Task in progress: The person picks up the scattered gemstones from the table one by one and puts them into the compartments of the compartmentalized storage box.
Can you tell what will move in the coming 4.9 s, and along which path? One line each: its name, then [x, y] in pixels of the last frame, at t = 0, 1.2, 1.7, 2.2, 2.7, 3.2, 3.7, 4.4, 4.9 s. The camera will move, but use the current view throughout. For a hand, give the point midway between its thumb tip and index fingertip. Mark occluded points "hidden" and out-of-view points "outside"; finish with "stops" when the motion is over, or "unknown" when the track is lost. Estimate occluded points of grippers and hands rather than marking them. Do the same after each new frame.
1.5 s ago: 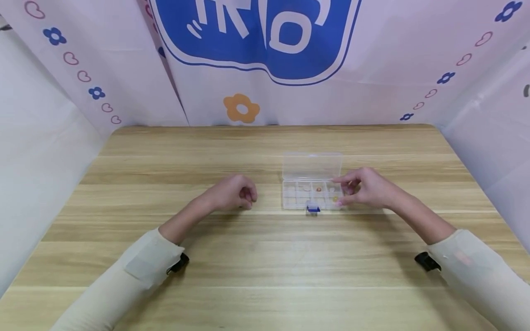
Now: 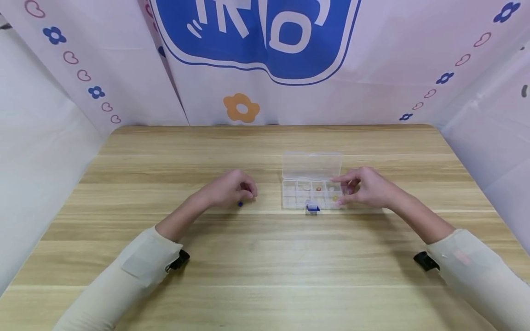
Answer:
pale pink gemstone: [255, 199] [263, 195] [267, 193] [272, 190] [278, 187] [283, 184] [288, 183] stops
left hand: [247, 197] [255, 193] [259, 191] [264, 190] [270, 186] [275, 185] [280, 184] stops

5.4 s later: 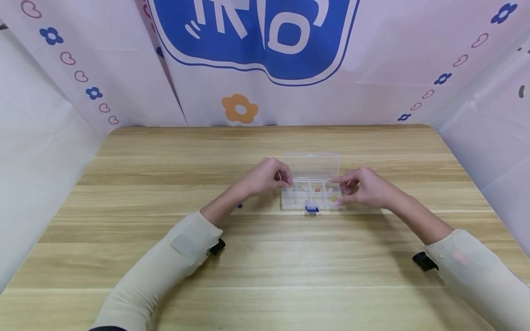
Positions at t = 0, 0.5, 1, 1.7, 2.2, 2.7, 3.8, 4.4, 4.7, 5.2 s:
dark blue gemstone: [239, 206] [239, 206] [239, 206] [239, 206] [239, 206] [239, 204] [247, 201] [254, 193] [255, 192] [261, 191]
left hand: [281, 186] [281, 186] [275, 185] [249, 191] [237, 202] [234, 206] [241, 199] [248, 195] [249, 194] [254, 191]

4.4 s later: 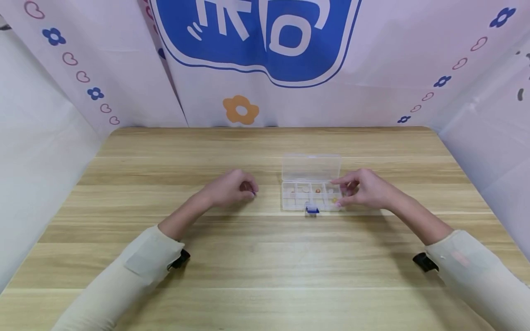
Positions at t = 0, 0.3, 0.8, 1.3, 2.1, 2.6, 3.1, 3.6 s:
dark blue gemstone: [254, 194] [255, 193] [262, 192] [269, 190] [280, 189] [289, 192] [291, 195] [293, 201]
left hand: [248, 196] [250, 195] [255, 192] [262, 192] [273, 191] [281, 193] stops

